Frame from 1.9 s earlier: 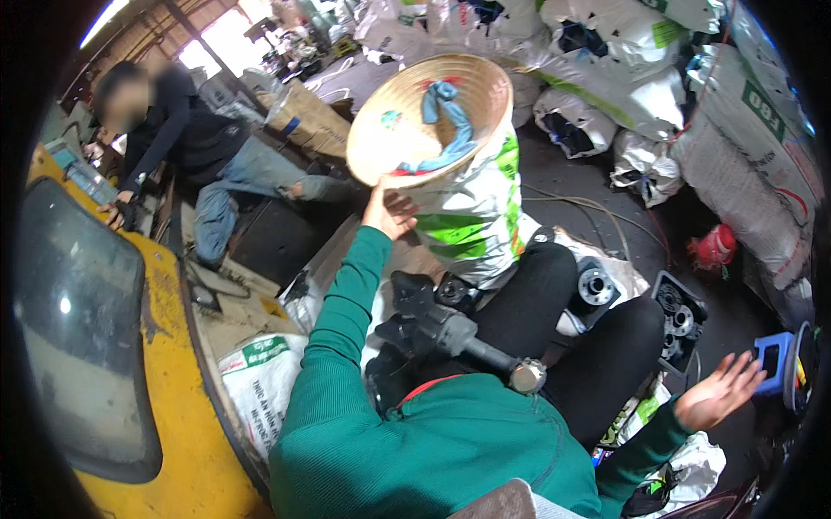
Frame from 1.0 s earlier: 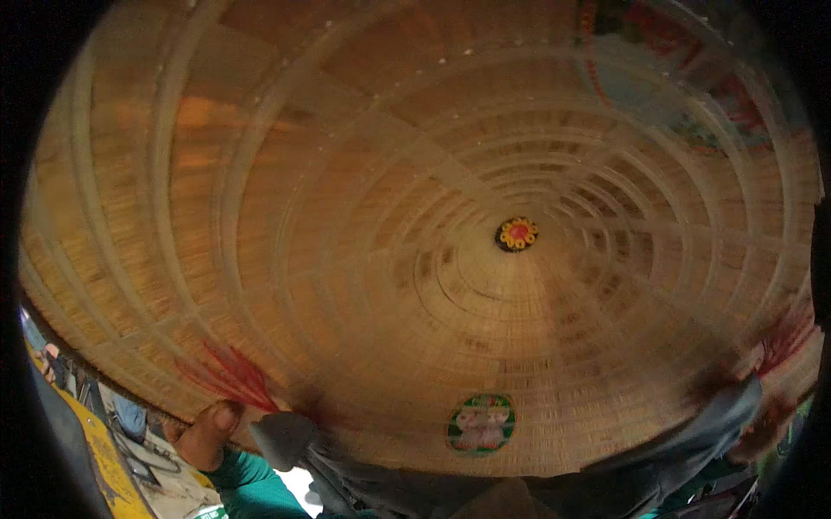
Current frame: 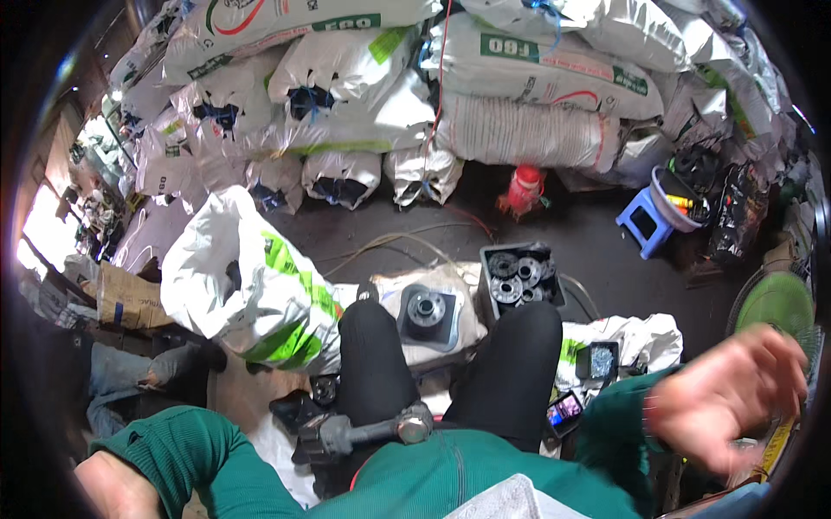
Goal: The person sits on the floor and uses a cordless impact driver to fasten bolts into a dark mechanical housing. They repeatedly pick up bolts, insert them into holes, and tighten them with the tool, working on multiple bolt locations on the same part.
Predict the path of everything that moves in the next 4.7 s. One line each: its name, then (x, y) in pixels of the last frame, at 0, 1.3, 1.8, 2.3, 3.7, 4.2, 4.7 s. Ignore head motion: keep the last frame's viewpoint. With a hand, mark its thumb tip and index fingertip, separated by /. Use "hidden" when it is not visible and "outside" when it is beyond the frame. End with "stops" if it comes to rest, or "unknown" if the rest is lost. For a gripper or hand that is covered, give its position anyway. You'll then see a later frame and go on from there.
left hand: (150, 481)/(89, 365) (135, 505)/(59, 368) unknown

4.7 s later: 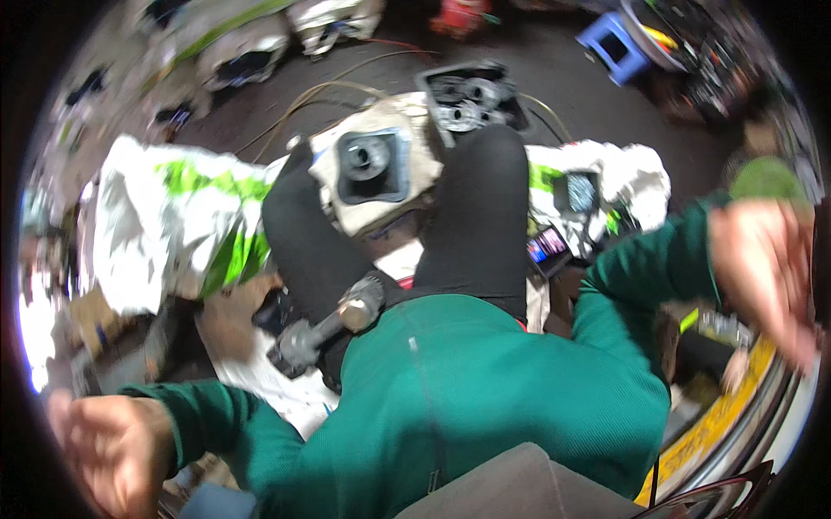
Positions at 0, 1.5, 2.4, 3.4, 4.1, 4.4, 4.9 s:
left hand: (117, 470)/(81, 386) (301, 263)/(300, 254) (296, 261)/(292, 253) (304, 243)/(303, 234) (381, 163)/(410, 170) (368, 181)/(386, 191) (361, 184)/(370, 203)

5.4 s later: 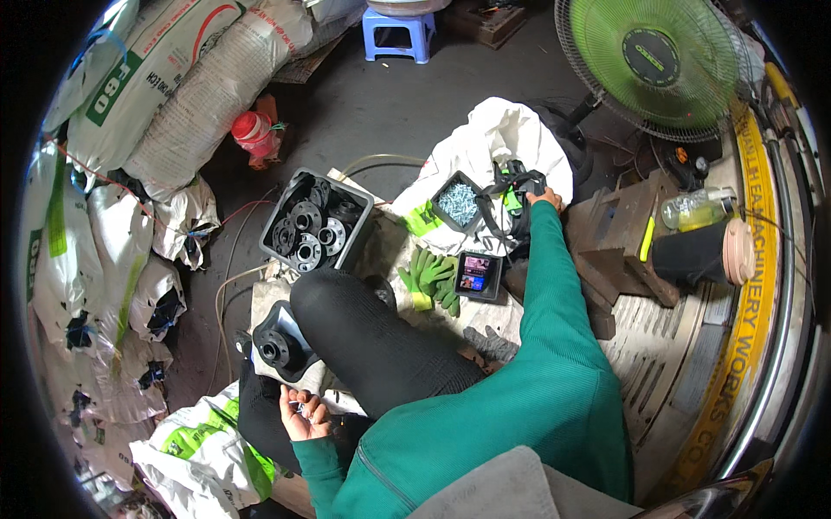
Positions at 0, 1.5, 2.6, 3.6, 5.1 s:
handful of small silver bolts: (304, 411) (288, 428) hidden (314, 377) (320, 368)
left hand: (279, 389)/(291, 399) (266, 413)/(277, 419) (310, 398)/(300, 392) (281, 382)/(280, 377) (285, 364)/(284, 358)
right hand: (528, 197)/(546, 190) (397, 204)/(388, 208) (292, 377)/(290, 397) (296, 361)/(295, 373) (304, 349)/(299, 359)

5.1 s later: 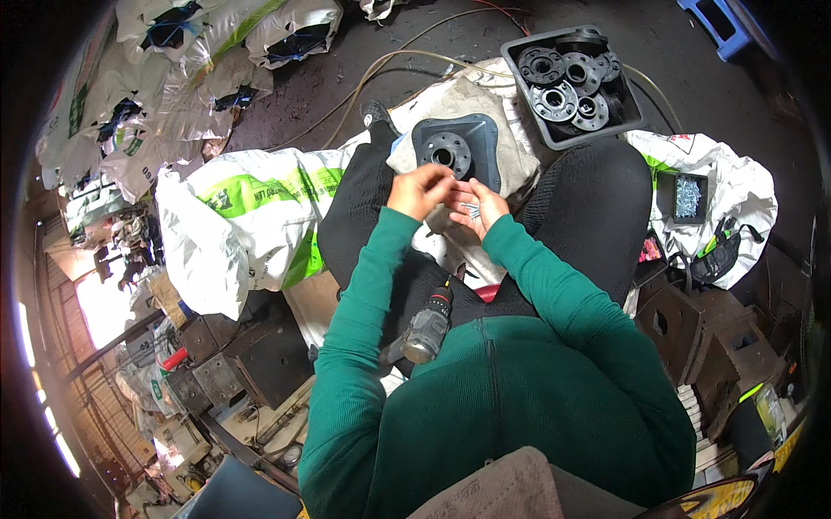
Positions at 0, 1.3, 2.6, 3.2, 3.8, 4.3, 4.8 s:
grey cordless impact driver: (427, 330) (427, 330) (427, 330) (371, 293) (361, 211) (362, 209) (372, 193)
left hand: (453, 186)/(453, 178) (466, 206)/(472, 196) (410, 201)/(409, 174) (387, 299)/(370, 277) (378, 207)/(376, 205) (380, 205)/(378, 206) (390, 206)/(384, 193)
right hand: (473, 181)/(455, 185) (474, 177)/(451, 178) (477, 161)/(466, 152) (489, 140)/(479, 138) (461, 152)/(466, 153) (479, 145)/(472, 153) (458, 152)/(462, 161)

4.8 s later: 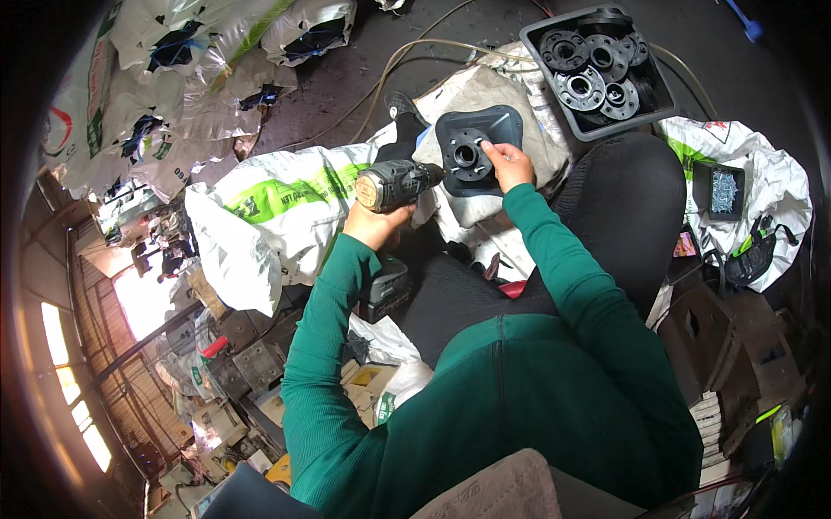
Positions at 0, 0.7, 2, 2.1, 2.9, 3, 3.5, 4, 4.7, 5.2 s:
grey cordless impact driver: (392, 197) (403, 190) (409, 173) (408, 173) (421, 156) (425, 154) (410, 160) (406, 195) (411, 185) (422, 182)
left hand: (411, 208)/(406, 194) (420, 209)/(414, 189) (430, 188)/(422, 167) (430, 190)/(422, 168) (430, 179)/(426, 150) (437, 179)/(430, 150) (431, 179)/(424, 156) (429, 208)/(424, 198) (426, 204)/(421, 177) (441, 206)/(432, 178)
right hand: (483, 145)/(488, 153) (481, 147)/(489, 153) (476, 146)/(476, 139) (475, 148)/(475, 141) (480, 155)/(487, 157) (479, 155)/(486, 159) (483, 145)/(494, 136) (475, 168)/(477, 159) (474, 167)/(477, 160) (477, 151)/(488, 161)

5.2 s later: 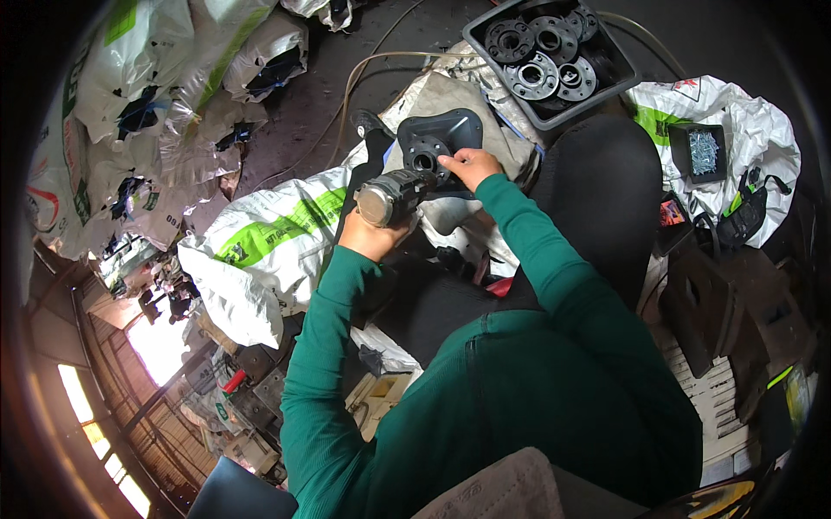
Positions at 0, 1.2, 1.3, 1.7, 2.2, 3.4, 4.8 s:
grey cordless impact driver: (390, 204) (443, 347) stops
dark square housing with round flange: (436, 151) (322, 269) (328, 294) (370, 324) hidden hidden hidden
left hand: (410, 224)/(398, 198) (341, 317)/(345, 306) (329, 329)/(328, 316) (360, 346)/(354, 343) (377, 300)/(371, 284) (379, 289)/(376, 281) (260, 275)/(258, 277)
right hand: (441, 161)/(455, 167) (370, 277)/(376, 276) (363, 303)/(371, 303) (412, 259)/(395, 253) (701, 196)/(689, 187) (659, 223)/(685, 203) (610, 132)/(610, 123)

